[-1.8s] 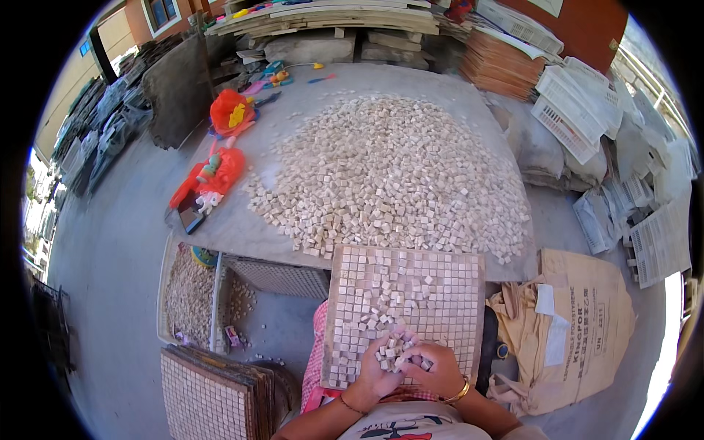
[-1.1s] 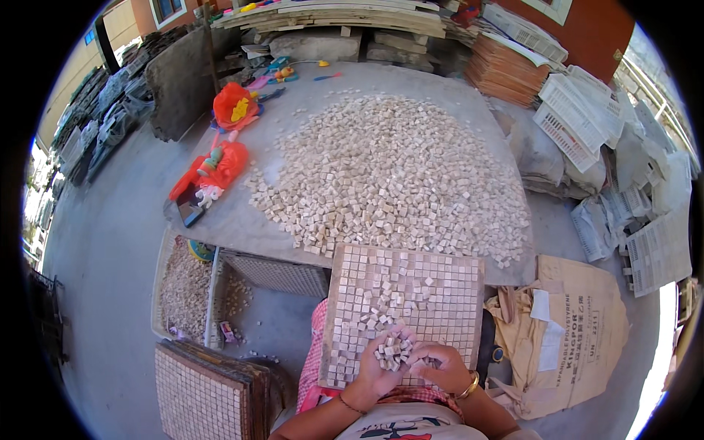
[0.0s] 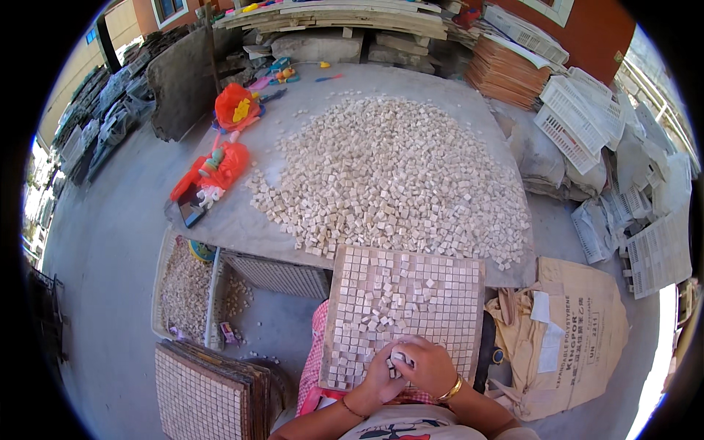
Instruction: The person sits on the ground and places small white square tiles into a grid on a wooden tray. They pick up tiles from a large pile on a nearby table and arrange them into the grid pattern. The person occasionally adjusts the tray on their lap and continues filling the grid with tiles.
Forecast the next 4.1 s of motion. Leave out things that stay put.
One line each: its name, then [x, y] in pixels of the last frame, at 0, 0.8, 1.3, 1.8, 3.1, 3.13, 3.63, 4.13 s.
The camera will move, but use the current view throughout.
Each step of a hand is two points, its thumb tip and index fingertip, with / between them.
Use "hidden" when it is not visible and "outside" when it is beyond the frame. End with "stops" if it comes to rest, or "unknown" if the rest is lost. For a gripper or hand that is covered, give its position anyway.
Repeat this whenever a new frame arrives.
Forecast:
handful of small white square tiles: [396, 363] [382, 349] [388, 348] [389, 349] [402, 364] [402, 364] [401, 359] [402, 366]
left hand: [395, 345]/[407, 341] [369, 331]/[388, 328] [377, 330]/[394, 326] [378, 333]/[396, 329] [391, 338]/[418, 344] [391, 338]/[418, 344] [391, 338]/[414, 337] [396, 344]/[417, 344]
right hand: [396, 363]/[397, 349] [398, 337]/[397, 319] [403, 341]/[398, 342] [381, 359]/[389, 343] [404, 356]/[404, 347] [403, 355]/[403, 346] [421, 349]/[415, 342] [406, 350]/[405, 340]

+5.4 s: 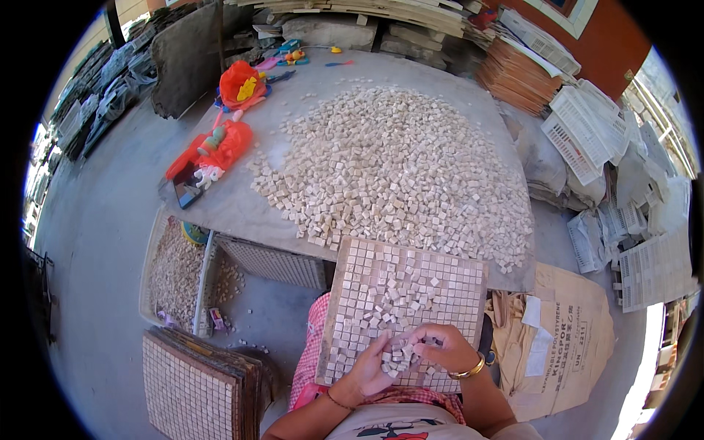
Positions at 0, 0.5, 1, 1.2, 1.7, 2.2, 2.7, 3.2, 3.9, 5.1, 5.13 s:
left hand: [385, 330]/[414, 335] [385, 334]/[412, 341] [373, 330]/[402, 334] [371, 330]/[402, 335] [374, 332]/[401, 335] [374, 326]/[407, 327] [382, 330]/[412, 331] [377, 323]/[414, 324] stops
right hand: [413, 346]/[409, 346] [400, 358]/[399, 351] [391, 344]/[388, 336] [394, 358]/[389, 348] [394, 352]/[387, 335] [406, 358]/[403, 345] [420, 365]/[415, 355] [416, 359]/[412, 354] [410, 355]/[405, 347] [429, 356]/[420, 349] [440, 349]/[428, 347]

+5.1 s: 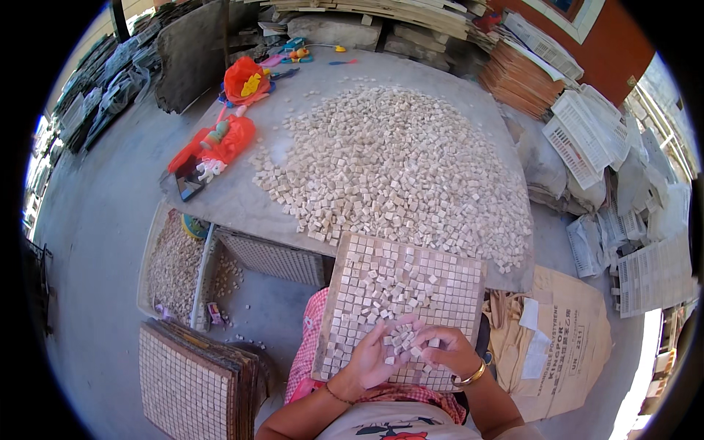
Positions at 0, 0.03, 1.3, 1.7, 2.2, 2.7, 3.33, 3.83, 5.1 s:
left hand: [382, 319]/[412, 317] [381, 318]/[411, 317] [388, 321]/[410, 315] [390, 321]/[413, 317] [383, 319]/[409, 318] [375, 315]/[412, 317] [369, 313]/[408, 315] [374, 317]/[406, 317] [342, 317]/[352, 316]
right hand: [426, 353]/[417, 346] [437, 346]/[425, 344] [403, 349]/[403, 337] [405, 350]/[407, 338] [406, 344]/[408, 333] [421, 345]/[414, 341] [435, 346]/[428, 342] [406, 349]/[404, 336] [398, 323]/[401, 307]

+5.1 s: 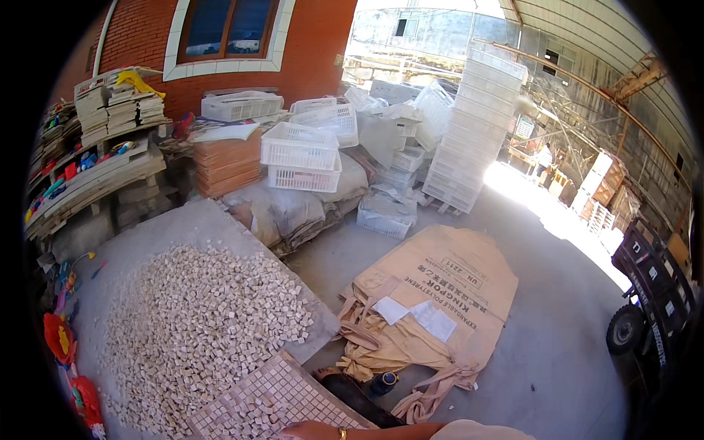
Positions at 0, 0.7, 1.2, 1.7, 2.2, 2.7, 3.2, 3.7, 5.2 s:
right hand: outside/[281, 431] outside outside outside outside outside [329, 431]/[322, 422] [308, 426]/[296, 412] outside/[273, 422]

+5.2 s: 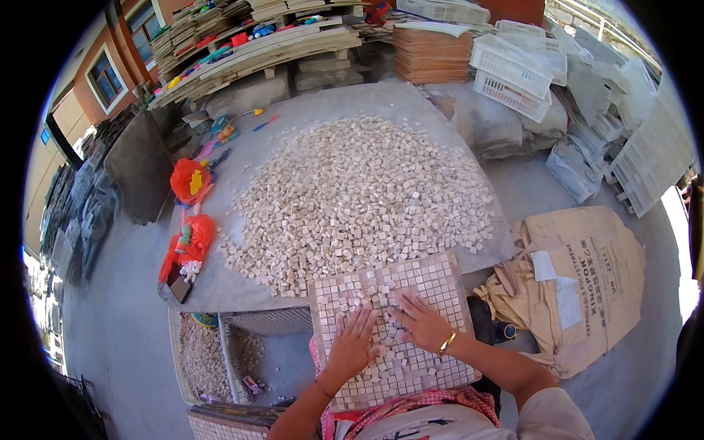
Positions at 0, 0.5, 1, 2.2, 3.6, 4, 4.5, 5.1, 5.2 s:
handful of small white square tiles: hidden hidden hidden hidden [368, 201] [417, 227] [397, 334] [407, 358] [409, 359]
left hand: [382, 349]/[377, 315] [377, 373]/[365, 339] [379, 322]/[364, 287] [373, 374]/[350, 345] [307, 391]/[304, 380] [314, 352]/[329, 343] [375, 320]/[392, 310] [393, 342]/[408, 328] [396, 344]/[409, 330]
right hand: [399, 339]/[393, 312] [418, 360]/[411, 331] [381, 317]/[376, 286] [369, 261]/[367, 243] [363, 202]/[366, 200] [415, 206]/[409, 208] [407, 315]/[399, 329] [433, 355]/[432, 346] [428, 363]/[427, 350]

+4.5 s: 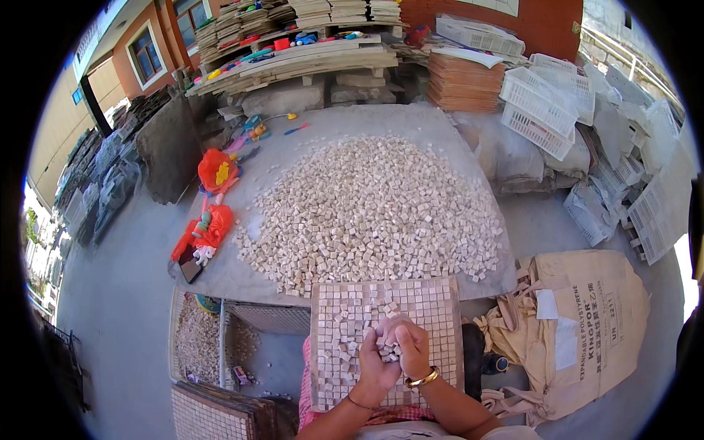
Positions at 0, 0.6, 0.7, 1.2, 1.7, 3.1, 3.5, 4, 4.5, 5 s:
handful of small white square tiles: [388, 346] [394, 372] [395, 373] [404, 383] [407, 406] [380, 396] [384, 388] stops
left hand: [370, 330]/[388, 324] [383, 355]/[400, 344] [385, 357]/[401, 346] [401, 365]/[417, 359] [414, 387]/[428, 393] [374, 377]/[393, 375] [379, 366]/[399, 367] [377, 364]/[400, 360] stops
right hand: [399, 328]/[390, 341] [419, 372]/[420, 363] [413, 379]/[413, 366] [433, 366]/[428, 360] [423, 360]/[420, 354] [343, 359]/[343, 351] [406, 382]/[395, 366] [412, 370]/[408, 364] [420, 369]/[413, 364] [414, 373]/[408, 361]

